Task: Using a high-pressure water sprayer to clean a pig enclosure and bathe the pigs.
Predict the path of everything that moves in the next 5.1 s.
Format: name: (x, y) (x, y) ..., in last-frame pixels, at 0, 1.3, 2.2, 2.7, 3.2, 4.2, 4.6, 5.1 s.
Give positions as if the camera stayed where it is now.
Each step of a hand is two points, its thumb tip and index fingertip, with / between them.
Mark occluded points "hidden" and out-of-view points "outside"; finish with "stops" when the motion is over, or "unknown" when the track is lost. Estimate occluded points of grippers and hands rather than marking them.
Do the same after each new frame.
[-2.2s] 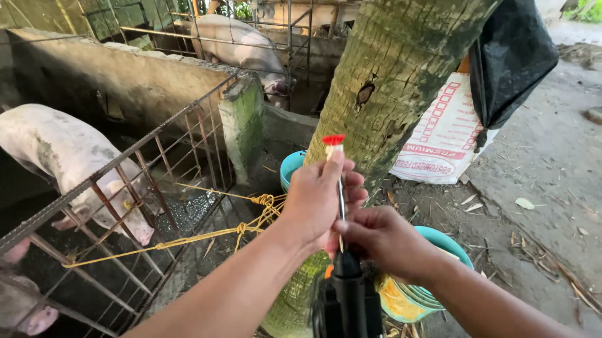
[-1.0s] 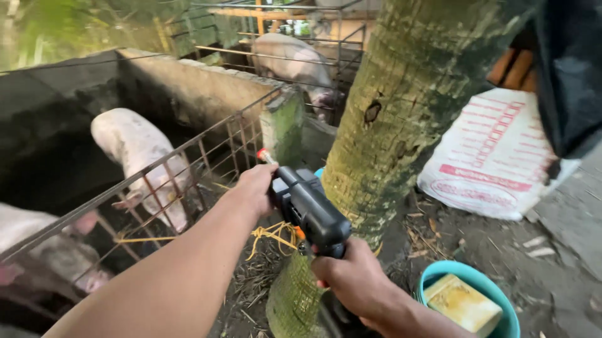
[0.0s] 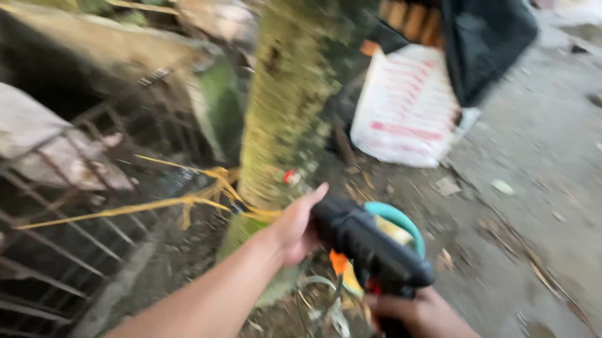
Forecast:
black cordless pressure sprayer gun: (372, 252) (439, 77) (412, 28) (389, 35) (333, 36) (321, 36) stops
left hand: (321, 187)/(347, 204) (411, 121)/(395, 151) (390, 97)/(363, 102) (367, 87)/(349, 92) (343, 33)/(334, 44) (304, 57)/(287, 60) (311, 48)/(296, 55) (320, 33)/(306, 40)
right hand: (366, 299)/(367, 285) (427, 66)/(431, 68) (406, 20)/(408, 21) (383, 28)/(384, 29) (327, 37)/(328, 39) (318, 39)/(321, 41) stops

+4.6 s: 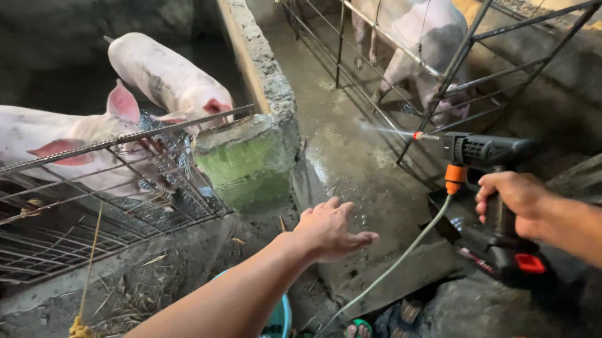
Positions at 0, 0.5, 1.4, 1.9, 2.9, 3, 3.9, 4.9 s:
black cordless pressure sprayer gun: (497, 183) (486, 178) (471, 172) (457, 170) (497, 170) (493, 170) (459, 137) (458, 139)
left hand: (377, 241)/(351, 207) (444, 214)/(406, 188) (427, 203)/(398, 169) (425, 197)/(395, 163) (436, 219)/(407, 186) (432, 218)/(405, 184) (425, 176)/(406, 139) (434, 190)/(411, 151)
right hand: (480, 186)/(485, 192) (472, 187)/(474, 193) (462, 179)/(462, 191) (452, 182)/(448, 191) (491, 187)/(484, 179) (486, 186)/(481, 180) (451, 156)/(453, 157) (449, 154)/(448, 157)

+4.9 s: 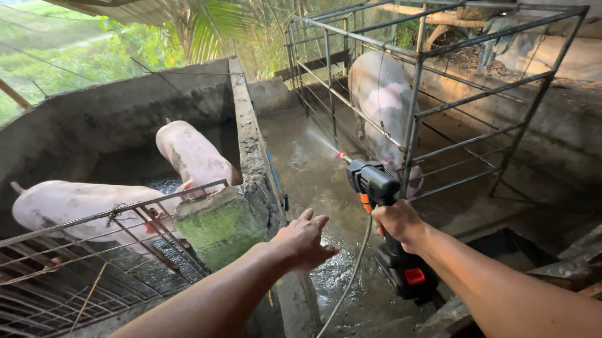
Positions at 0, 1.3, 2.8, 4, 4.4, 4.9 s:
black cordless pressure sprayer gun: (382, 202) (395, 204) (400, 212) (404, 184) (400, 185) (399, 188)
left hand: (337, 253)/(324, 216) (338, 256)/(325, 223) (337, 258)/(322, 225) stops
right hand: (375, 217)/(375, 220) (382, 210)/(385, 216) (388, 215)/(390, 220) (392, 197)/(395, 199) (390, 197)/(391, 201) (389, 201)/(389, 201)

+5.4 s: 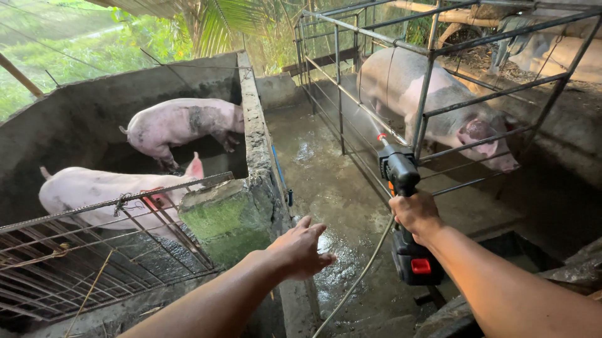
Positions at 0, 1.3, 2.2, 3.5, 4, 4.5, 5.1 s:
black cordless pressure sprayer gun: (403, 188) (403, 204) (398, 209) (383, 202) (380, 197) stops
left hand: (336, 259)/(324, 224) (335, 262)/(321, 229) (334, 261)/(320, 229) (331, 261)/(318, 228) (313, 235)/(302, 200) (309, 227)/(297, 194) (307, 227)/(295, 194)
right hand: (393, 202)/(395, 208) (394, 215)/(396, 221) (394, 228)/(397, 231) (381, 221)/(388, 219) (379, 222)/(384, 221) (385, 222)/(387, 222) (381, 220)/(383, 216)

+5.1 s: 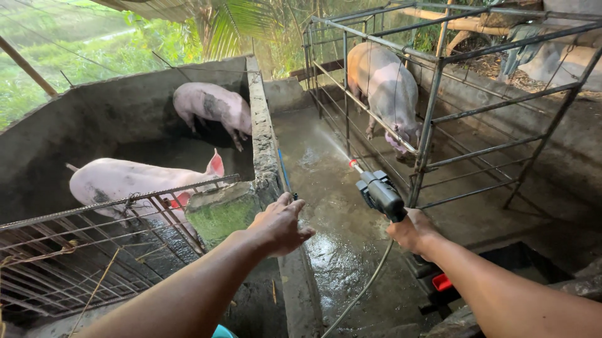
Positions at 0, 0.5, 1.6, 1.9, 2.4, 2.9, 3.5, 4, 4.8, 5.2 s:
black cordless pressure sprayer gun: (388, 205) (377, 206) (387, 203) (410, 218) (395, 221) (360, 215) (351, 208) (346, 209) (341, 204) (338, 201)
left hand: (313, 233)/(301, 199) (315, 235)/(302, 202) (314, 237)/(301, 203) (307, 242)/(293, 208) (281, 272)/(273, 240) (258, 258)/(257, 235) (295, 217)/(297, 209) (298, 213)/(302, 207) (289, 209)/(292, 192) (288, 211)/(291, 194)
right hand: (388, 228)/(390, 224) (382, 231)/(385, 232) (387, 229)/(392, 228) (405, 238)/(411, 244) (395, 243)/(403, 238) (354, 230)/(364, 218) (338, 223)/(350, 228) (330, 227)/(346, 233) (328, 223)/(340, 227) (331, 224)/(336, 230)

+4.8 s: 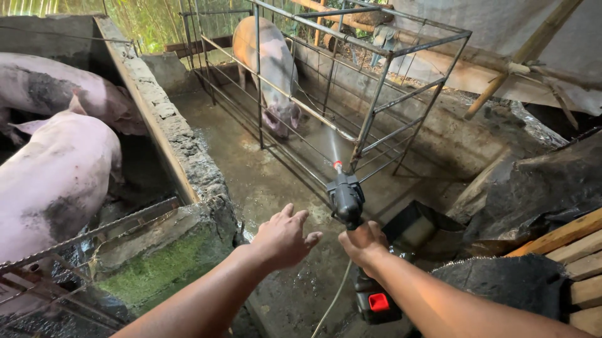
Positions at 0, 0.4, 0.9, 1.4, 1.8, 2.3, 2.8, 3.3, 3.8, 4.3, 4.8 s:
black cordless pressure sprayer gun: (350, 212) (346, 210) (351, 208) (354, 205) (354, 205) (360, 208) (377, 252) (385, 277) (384, 273) (393, 265) (403, 274)
left hand: (320, 236)/(305, 212) (317, 238)/(302, 214) (318, 239)/(302, 216) (322, 238)/(304, 214) (322, 240)/(304, 215) (323, 242)/(305, 217) (323, 245)/(305, 223) (330, 256)/(312, 232) (325, 255)/(309, 235) (328, 256)/(312, 234) (320, 265)/(306, 245)
right hand: (344, 236)/(352, 237) (347, 236)/(349, 241) (349, 231)/(353, 235) (350, 227)/(356, 229) (350, 226)/(356, 228) (353, 226)/(356, 233) (361, 265)/(363, 271) (368, 289)/(372, 292) (375, 300)/(380, 303) (387, 290)/(392, 296) (391, 298)/(394, 303)

